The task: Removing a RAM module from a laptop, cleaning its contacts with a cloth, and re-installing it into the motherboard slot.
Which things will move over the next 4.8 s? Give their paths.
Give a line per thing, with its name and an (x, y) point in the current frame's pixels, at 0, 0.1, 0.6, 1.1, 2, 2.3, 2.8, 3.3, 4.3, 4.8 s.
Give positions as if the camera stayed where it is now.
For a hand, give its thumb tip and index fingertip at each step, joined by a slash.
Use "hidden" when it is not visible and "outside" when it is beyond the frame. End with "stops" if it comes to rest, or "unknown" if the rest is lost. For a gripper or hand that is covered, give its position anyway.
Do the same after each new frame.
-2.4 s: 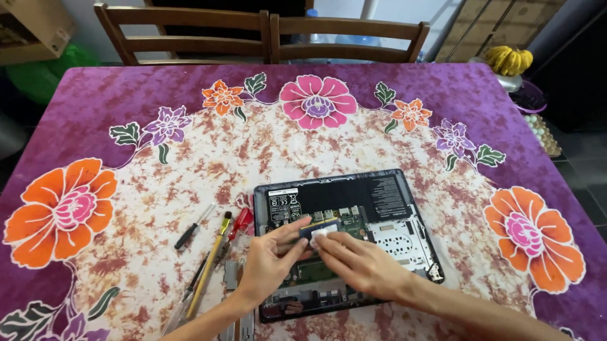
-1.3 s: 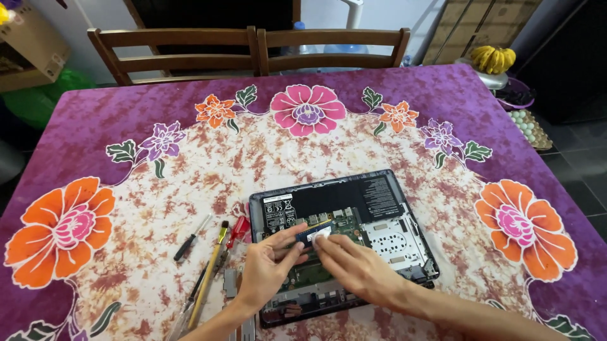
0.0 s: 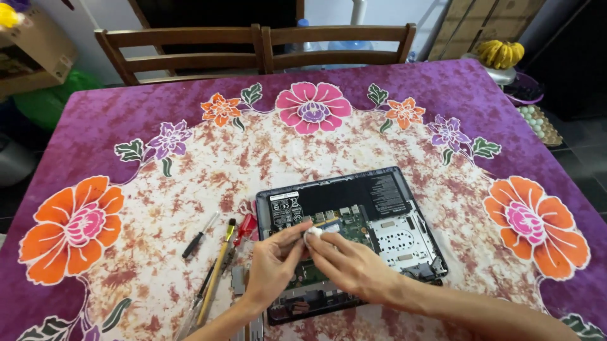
blue RAM module: (322, 227) (323, 228) (320, 230) (319, 231) (327, 232) (328, 233) (323, 242) (309, 253) (307, 255) (319, 252)
small white cleaning cloth: (314, 233) (315, 233) (320, 239) (333, 234) (358, 225) (369, 237) (346, 230) (313, 249) (317, 245) (320, 243)
left hand: (307, 245)/(311, 222) (306, 247)/(310, 223) (308, 245)/(310, 222) (307, 244)/(310, 223) (311, 248)/(315, 231) (318, 251)/(315, 225) (325, 263)/(319, 234) (324, 264)/(318, 244) stops
right hand: (322, 256)/(312, 246) (326, 249)/(313, 242) (333, 258)/(326, 258) (348, 256)/(330, 244) (349, 238)/(345, 212) (348, 236)/(346, 227) (349, 250)/(340, 240) (324, 261)/(316, 249) (312, 268)/(307, 256) (319, 248)/(317, 239)

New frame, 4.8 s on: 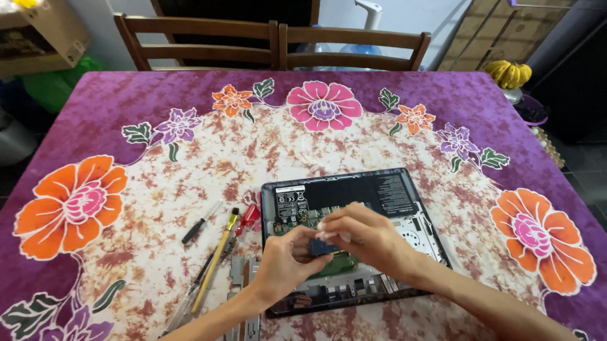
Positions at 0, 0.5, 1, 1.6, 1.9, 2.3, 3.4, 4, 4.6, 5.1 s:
small white cleaning cloth: (327, 235) (316, 232) (336, 223) (343, 230) (345, 236) (349, 233) (359, 228) (366, 218) (350, 218) (330, 236)
right hand: (326, 240)/(325, 231) (320, 240)/(317, 232) (333, 233)/(332, 225) (334, 235)/(338, 228) (336, 244)/(337, 234) (337, 245)/(338, 235) (342, 249)/(338, 236) (345, 229)/(350, 225) (345, 226)/(335, 216) (319, 243)/(315, 236)

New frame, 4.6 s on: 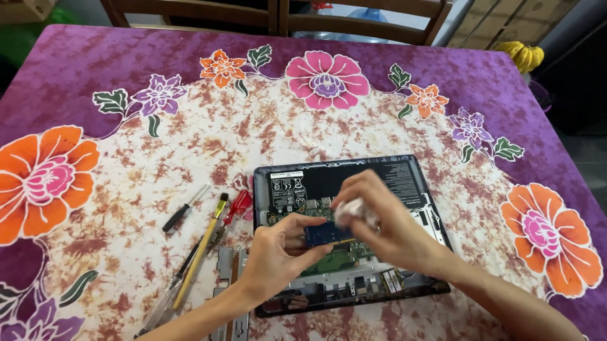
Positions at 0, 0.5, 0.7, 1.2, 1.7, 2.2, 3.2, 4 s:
blue RAM module: (328, 234) (316, 240) (316, 237) (319, 236) (324, 235) (317, 242) (328, 232) (322, 234)
small white cleaning cloth: (354, 213) (329, 232) (327, 228) (331, 224) (340, 219) (327, 244) (356, 220) (339, 239)
right hand: (347, 221)/(337, 209) (317, 239)/(313, 232) (317, 226)/(311, 223) (316, 228)/(314, 225) (324, 229)/(325, 223) (316, 239)/(312, 241) (367, 215)/(348, 216) (351, 238)/(330, 230)

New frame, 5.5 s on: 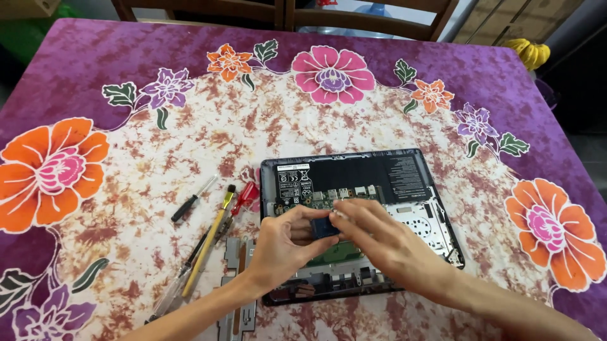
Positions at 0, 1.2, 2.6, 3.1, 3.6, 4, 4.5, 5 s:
small white cleaning cloth: (336, 213) (322, 222) (369, 209) (362, 211) (364, 215) (365, 207) (357, 209) (348, 225)
left hand: (336, 244)/(332, 216) (334, 244)/(331, 221) (333, 240)/(323, 212) (330, 238)/(322, 224) (328, 236)/(331, 218) (335, 244)/(336, 225) (332, 236)/(324, 224) (328, 232)/(319, 220)
right hand: (372, 233)/(333, 214) (332, 237)/(323, 223) (364, 211)/(360, 199) (346, 217)/(345, 212) (348, 220)/(348, 217) (350, 214)/(354, 209) (347, 215)/(348, 202) (340, 232)/(343, 229)

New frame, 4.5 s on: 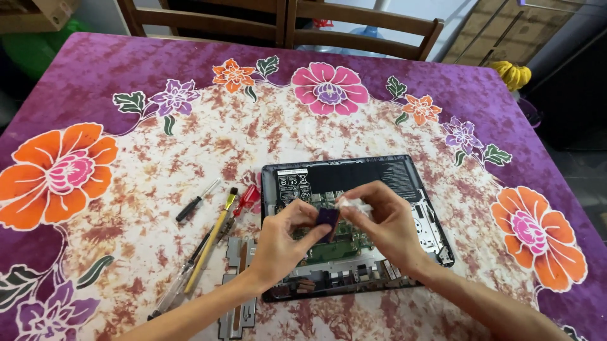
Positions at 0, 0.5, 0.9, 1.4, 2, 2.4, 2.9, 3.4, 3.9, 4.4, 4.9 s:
small white cleaning cloth: (353, 206) (345, 221) (344, 219) (342, 228) (335, 216) (334, 215) (336, 219) (351, 217) (339, 219) stops
right hand: (344, 211)/(345, 199) (337, 228)/(340, 225) (338, 227)/(341, 223) (340, 236)/(343, 234) (332, 223)/(337, 223) (332, 222)/(336, 222) (333, 226)/(335, 224) (341, 224)/(333, 215) (337, 226)/(337, 216) (335, 231)/(328, 223) (337, 231)/(334, 221)

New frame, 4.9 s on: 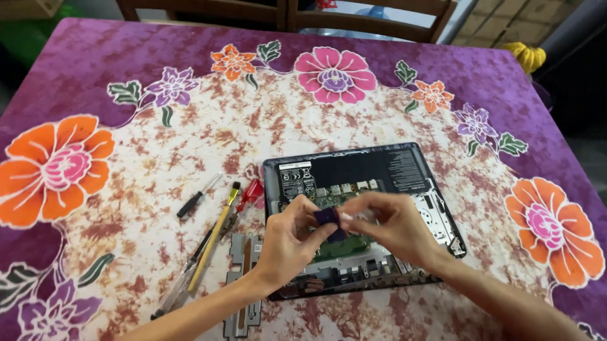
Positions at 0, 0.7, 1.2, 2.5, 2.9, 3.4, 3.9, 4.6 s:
blue RAM module: (329, 224) (332, 224) (329, 222) (343, 206) stops
small white cleaning cloth: (348, 217) (344, 207) (343, 207) (375, 204) (377, 202) (362, 195) (361, 196) (354, 197)
left hand: (336, 229)/(324, 223) (338, 229)/(325, 224) (336, 227)/(324, 222) (348, 212)/(339, 204) stops
right hand: (344, 228)/(341, 218) (341, 218)/(345, 215) (341, 216)/(340, 214) (360, 207)/(355, 200) (366, 201)/(357, 194) (354, 204)/(348, 186) (360, 194)/(351, 187) (354, 206)/(350, 197)

